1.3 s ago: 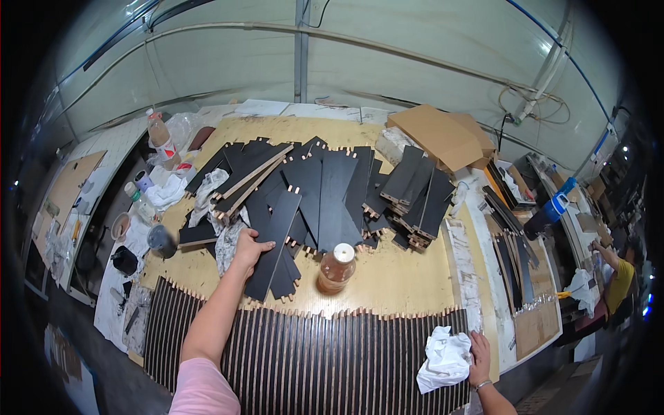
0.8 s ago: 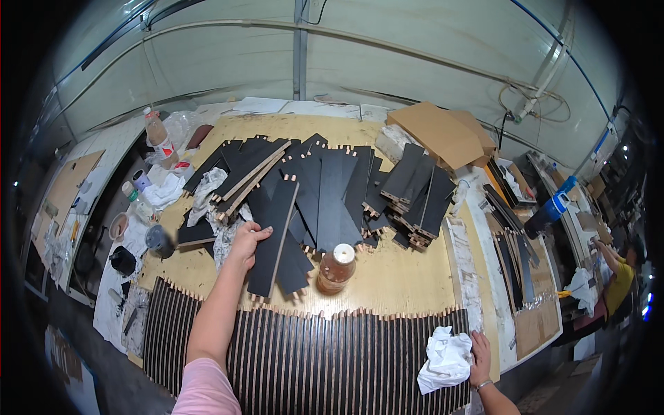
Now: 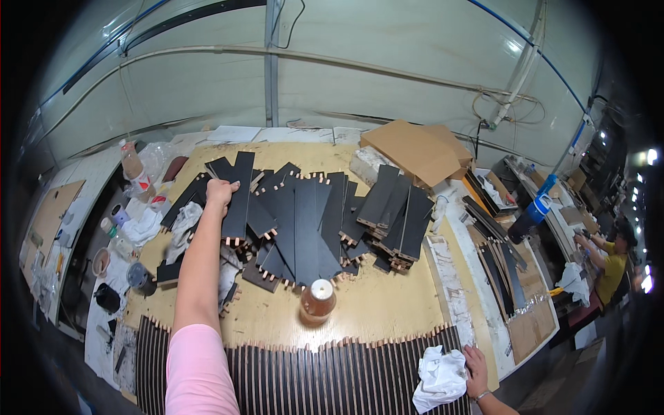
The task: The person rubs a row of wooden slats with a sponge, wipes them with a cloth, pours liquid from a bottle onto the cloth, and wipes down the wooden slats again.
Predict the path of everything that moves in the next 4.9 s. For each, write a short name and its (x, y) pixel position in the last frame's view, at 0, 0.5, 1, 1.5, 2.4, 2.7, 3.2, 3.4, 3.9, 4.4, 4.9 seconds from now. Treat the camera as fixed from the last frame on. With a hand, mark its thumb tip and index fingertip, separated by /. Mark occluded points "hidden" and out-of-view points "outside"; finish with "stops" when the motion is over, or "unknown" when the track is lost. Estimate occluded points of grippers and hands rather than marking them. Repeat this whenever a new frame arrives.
black wooden slat: (238, 197) (249, 196) stops
white cloth: (440, 379) (440, 379) (440, 379) (445, 366) (440, 351) (416, 315) outside (462, 377) outside outside outside
left hand: (239, 185)/(232, 186) (250, 186)/(235, 185) (290, 252)/(293, 242) (436, 382)/(457, 363) (443, 368)/(453, 356) (424, 331)/(434, 315) outside (463, 402)/(478, 390) outside outside outside
right hand: (464, 370)/(463, 354) (466, 372)/(466, 356) (469, 374)/(470, 356) (462, 372)/(463, 357) (465, 373)/(465, 359) (462, 371)/(461, 358) (467, 371)/(465, 358) (466, 369)/(464, 356) (468, 369)/(466, 356) (460, 387)/(467, 367) outside

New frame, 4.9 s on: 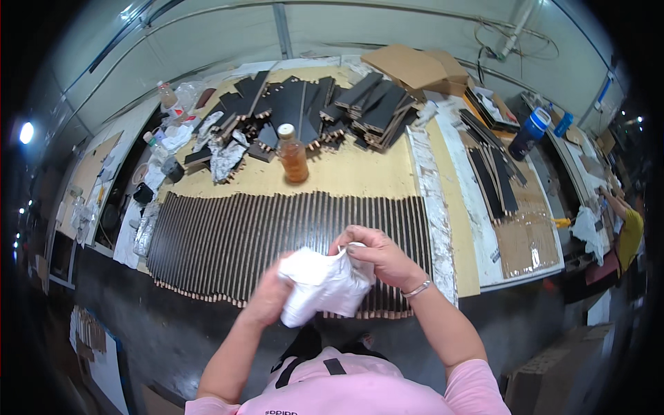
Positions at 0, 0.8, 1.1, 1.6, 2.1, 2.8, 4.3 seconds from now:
white cloth: (324, 284) (245, 238) (243, 214) (254, 218) (256, 217) (228, 228) (363, 254)
plastic bottle of amber liquid: (292, 155) (284, 150) (249, 168) (256, 175) (255, 172) (240, 153) (274, 158)
left hand: (300, 272)/(307, 263) (217, 227)/(228, 221) (221, 204)/(230, 197) (233, 201)/(244, 195) (234, 202)/(244, 197) (201, 220)/(211, 212) (343, 282)/(371, 284)
right hand: (342, 262)/(340, 256) (273, 164)/(294, 150) (263, 188)/(263, 158) (280, 189)/(271, 172) (282, 185)/(278, 173) (243, 176)/(253, 149) (415, 256)/(428, 237)

